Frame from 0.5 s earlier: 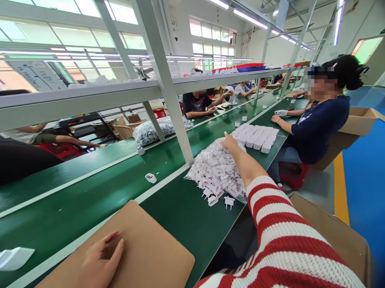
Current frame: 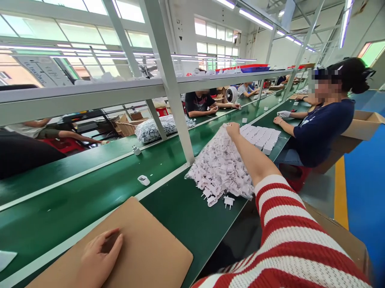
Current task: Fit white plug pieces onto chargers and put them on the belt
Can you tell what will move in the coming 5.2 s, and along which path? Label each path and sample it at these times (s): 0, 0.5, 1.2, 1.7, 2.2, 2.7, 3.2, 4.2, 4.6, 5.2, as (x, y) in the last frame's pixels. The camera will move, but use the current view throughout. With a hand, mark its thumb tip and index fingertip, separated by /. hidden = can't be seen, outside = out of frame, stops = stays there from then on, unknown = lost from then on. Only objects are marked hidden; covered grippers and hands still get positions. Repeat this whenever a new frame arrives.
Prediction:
clear plastic bag of white plug pieces: (221, 164) (221, 156) (226, 167) stops
white open-ended charger body: (144, 180) (144, 180) (144, 180) (63, 224) (34, 246) (66, 271) (98, 257) (96, 267) (94, 268) outside
white two-pin plug piece: hidden hidden hidden (182, 197) (137, 208) (151, 214) (146, 217) (132, 242) (133, 243) (142, 236)
left hand: (120, 234)/(118, 231) (120, 233)/(117, 230) (140, 226)/(140, 212) (116, 203)/(101, 196) (119, 205)/(112, 203) (144, 240)/(139, 230) (139, 244)/(139, 234) (136, 246)/(136, 247) (137, 245)/(135, 249) (140, 238)/(141, 233)
right hand: (222, 125)/(225, 124) (222, 118)/(223, 120) (220, 151)/(216, 145) (181, 201)/(178, 200) (136, 208)/(138, 205) (155, 215)/(147, 214) (142, 218)/(141, 213) (132, 238)/(125, 242) (136, 238)/(130, 243) (138, 235)/(136, 222)

